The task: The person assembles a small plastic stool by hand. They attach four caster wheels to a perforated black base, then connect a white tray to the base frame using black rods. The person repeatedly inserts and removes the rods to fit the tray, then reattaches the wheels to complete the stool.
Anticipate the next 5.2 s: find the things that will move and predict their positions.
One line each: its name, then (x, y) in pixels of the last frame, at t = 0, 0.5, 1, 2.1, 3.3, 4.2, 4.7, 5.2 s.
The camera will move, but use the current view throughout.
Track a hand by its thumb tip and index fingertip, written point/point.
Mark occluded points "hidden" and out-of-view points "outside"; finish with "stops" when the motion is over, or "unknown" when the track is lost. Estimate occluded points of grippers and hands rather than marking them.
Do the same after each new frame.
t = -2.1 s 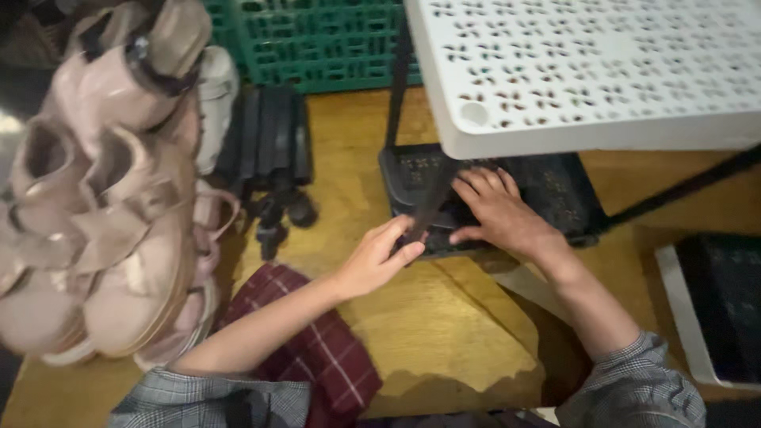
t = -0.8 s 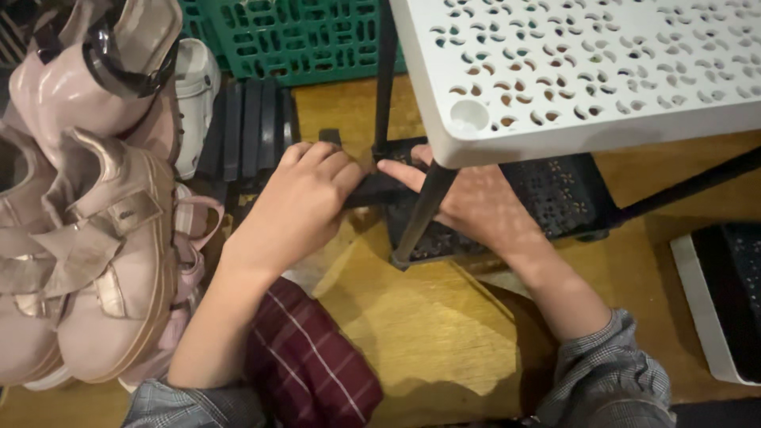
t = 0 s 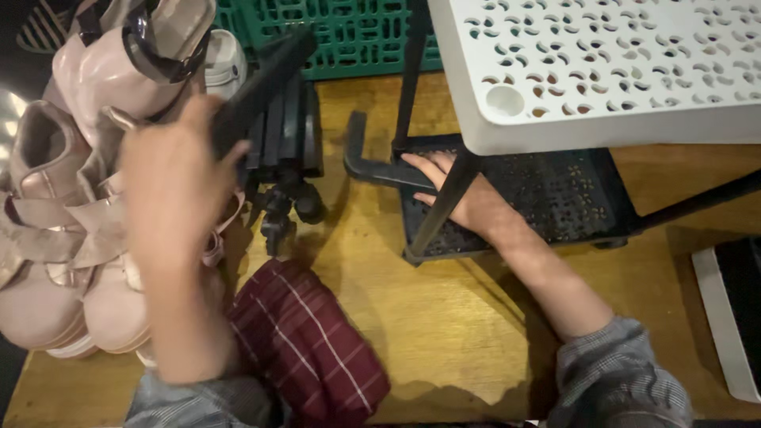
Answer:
white perforated tray: (630, 42) (703, 38) (694, 32) (694, 32) (694, 32) (708, 42) (620, 55) (600, 113)
black perforated base with rods: (517, 196) (570, 194) (576, 189) (576, 189) (576, 189) (581, 184) (516, 174) (508, 118)
black U-shaped handle: (256, 93) (297, 104) (294, 120) hidden (301, 134) (294, 162) stops
black U-shaped handle: (398, 175) (489, 165) (521, 170) (265, 153) (311, 112) (319, 104) stops
left hand: (247, 145)/(217, 111) (304, 126)/(277, 105) (285, 147)/(266, 135) (287, 178)/(261, 170) (311, 131)/(315, 110) (405, 133)/(395, 84) (476, 149)/(444, 123) (432, 239)/(417, 261)
right hand: (417, 201)/(406, 155) (503, 190)/(501, 149) (530, 208)/(544, 168) (329, 178)/(331, 127) (342, 158)/(334, 137) (479, 212)/(493, 196) (403, 212)/(399, 203) (502, 292)/(505, 301)

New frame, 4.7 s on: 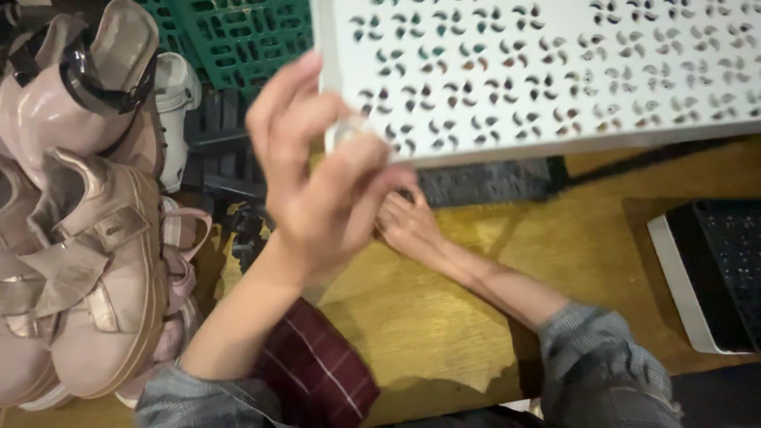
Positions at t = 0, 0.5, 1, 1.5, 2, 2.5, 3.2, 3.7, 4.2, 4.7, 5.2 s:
white perforated tray: (553, 48) (530, 119) (495, 215) (490, 238) (494, 245) (488, 244) (487, 240) (487, 241) (522, 229) (563, 192) (565, 187)
black perforated base with rods: (470, 176) (458, 118) (448, 71) (442, 77) (441, 79) (437, 82) (432, 76) (432, 81) (417, 81) (379, 98) (374, 102)
left hand: (420, 160)/(381, 138) (393, 252)/(377, 280) (360, 265)/(365, 269) (365, 280)/(371, 279) (371, 301)/(374, 299) (342, 204)/(347, 195) (366, 182)/(358, 195) (373, 178)/(360, 194) (400, 204)/(383, 216) (487, 288)/(470, 263) (491, 297)/(468, 274)
right hand: (373, 218)/(367, 210) (477, 290)/(478, 301) (447, 280)/(445, 270) (438, 285)/(420, 274) (437, 290)/(423, 278) (366, 254)/(363, 222) (347, 243)/(348, 218) (353, 244)/(350, 222) (396, 275)/(393, 247) (501, 292)/(502, 282) (524, 278)/(510, 263)

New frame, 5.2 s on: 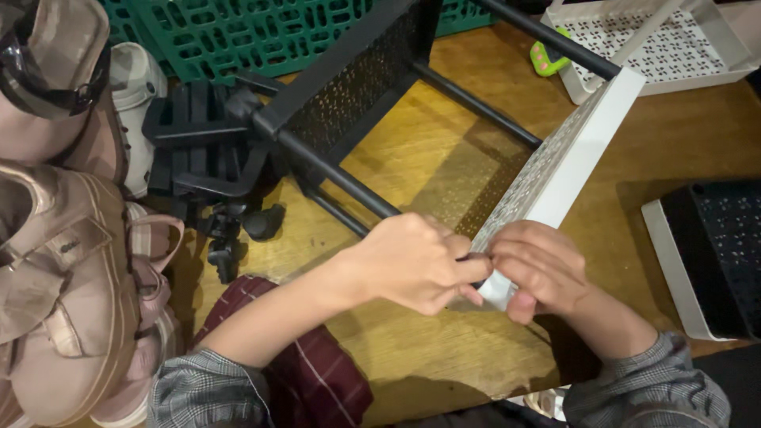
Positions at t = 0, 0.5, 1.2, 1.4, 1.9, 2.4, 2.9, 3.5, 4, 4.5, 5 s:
white perforated tray: (559, 178) (547, 176) (548, 181) (549, 178) (554, 183) (562, 188) (561, 182) (562, 178) (548, 193) (526, 218) (488, 246)
black perforated base with rods: (351, 89) (334, 104) (338, 114) (335, 110) (336, 108) (345, 100) (349, 93) (347, 88) (346, 87) (366, 74) (430, 64)
left hand: (482, 294)/(458, 270) (487, 308)/(468, 276) (477, 290)/(481, 269) (482, 304)/(474, 271) (488, 294)/(463, 266) (481, 271)/(452, 261) (473, 281)/(449, 260) (463, 302)/(448, 260) (516, 333)/(476, 282) (446, 326)/(411, 285) (361, 288)/(365, 247)
right hand: (516, 274)/(501, 259) (523, 290)/(503, 270) (508, 353)/(508, 274) (472, 339)/(500, 272) (472, 335)/(475, 244) (471, 309)/(473, 252) (471, 293)/(490, 271) (472, 312)/(469, 281) (593, 96)/(576, 98) (596, 119)/(603, 139) (594, 178)/(616, 181)

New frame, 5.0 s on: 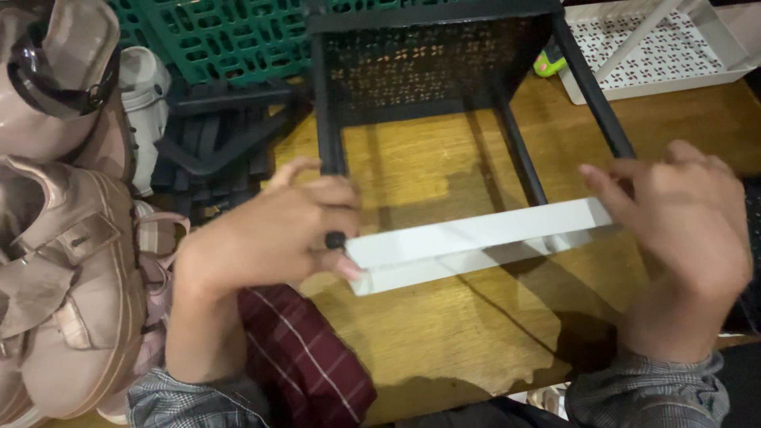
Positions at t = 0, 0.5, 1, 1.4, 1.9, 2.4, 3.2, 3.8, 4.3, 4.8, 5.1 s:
white perforated tray: (487, 241) (428, 212) (333, 220) (330, 220) (320, 232) (326, 220) (322, 215) (330, 222) (315, 219) (314, 231) (315, 229)
black perforated base with rods: (428, 62) (448, 43) (446, 70) (446, 70) (446, 71) (447, 71) (447, 76) (452, 77) stops
left hand: (361, 282)/(365, 243) (282, 192)/(285, 160) (498, 332)/(463, 265) (507, 304)/(445, 269) (503, 329)/(431, 300) (497, 309)/(441, 281) (490, 314)/(449, 262) (449, 298)/(466, 295) (430, 301)/(441, 301) (426, 315)/(436, 307) (427, 314)/(433, 307)
right hand: (592, 174)/(614, 176) (600, 229)/(572, 205) (491, 295)/(486, 257) (492, 287)/(493, 260) (490, 321)/(499, 262) (482, 303)/(506, 260) (476, 287)/(491, 256) (456, 292)/(431, 261) (447, 299)/(426, 275) stops

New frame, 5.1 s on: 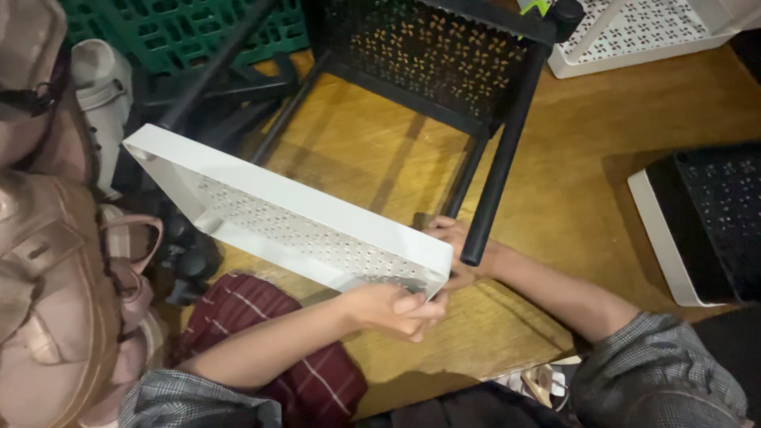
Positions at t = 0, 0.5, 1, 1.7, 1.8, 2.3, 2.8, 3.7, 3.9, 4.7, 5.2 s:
white perforated tray: (295, 224) (287, 228) (254, 217) (285, 238) (299, 237) (394, 103) (407, 116) (618, 101) (676, 115) (557, 169) (543, 173)
left hand: (414, 303)/(420, 296) (462, 321)/(422, 292) (435, 317)/(422, 315) (415, 354)/(414, 384) (411, 355)/(414, 383) (371, 246)/(371, 264) (319, 122)/(324, 103) (474, 168)/(496, 142) (566, 217)/(663, 229) (502, 266)/(512, 228) (459, 227)/(466, 207)
right hand: (434, 286)/(414, 261) (423, 320)/(396, 294) (419, 326)/(376, 299) (443, 318)/(423, 259) (450, 302)/(438, 252) (529, 127)/(529, 127) (539, 149)/(540, 150) outside outside/(751, 13) (602, 82)/(601, 82) (584, 112)/(607, 103)

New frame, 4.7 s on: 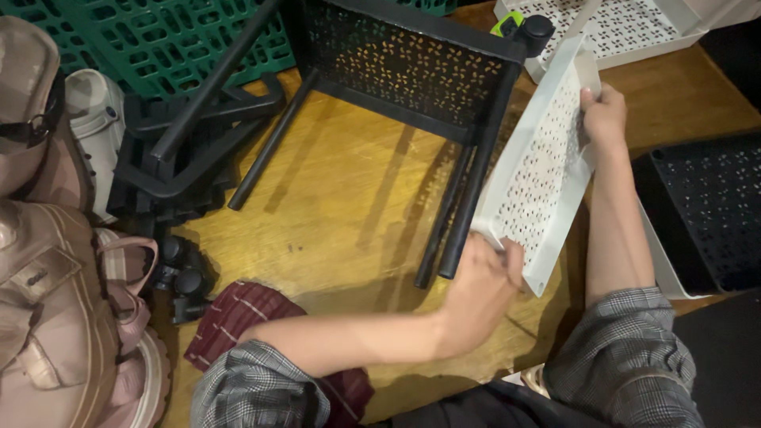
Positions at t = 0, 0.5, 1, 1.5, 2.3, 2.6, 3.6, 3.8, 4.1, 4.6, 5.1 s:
white perforated tray: (541, 172) (529, 176) (543, 162) (541, 154) (540, 156) (545, 153) (550, 154) (554, 154) (581, 131) (585, 131) (632, 112)
stacked black and white trays: (708, 214) (708, 214) (708, 214) (708, 214) (708, 214) (708, 214) (747, 209) (743, 214) (739, 208) (714, 221) (714, 221)
left hand: (490, 271)/(496, 234) (449, 234)/(455, 214) (464, 212)/(460, 194) (389, 207)/(377, 200) (410, 341)/(392, 323) (430, 413)/(409, 394) (503, 245)/(490, 231) (508, 238)/(496, 225) (529, 215)/(527, 197) (497, 210)/(515, 184) (440, 280)/(452, 250)
right hand: (581, 85)/(580, 85) (566, 114)/(588, 105) (486, 216)/(489, 187) (472, 223)/(465, 198) (467, 217)/(464, 193) (645, 160)/(640, 135) (633, 222)/(661, 209) (632, 230)/(661, 215) (606, 210)/(671, 180) (512, 207)/(515, 170) (551, 140)/(548, 118)

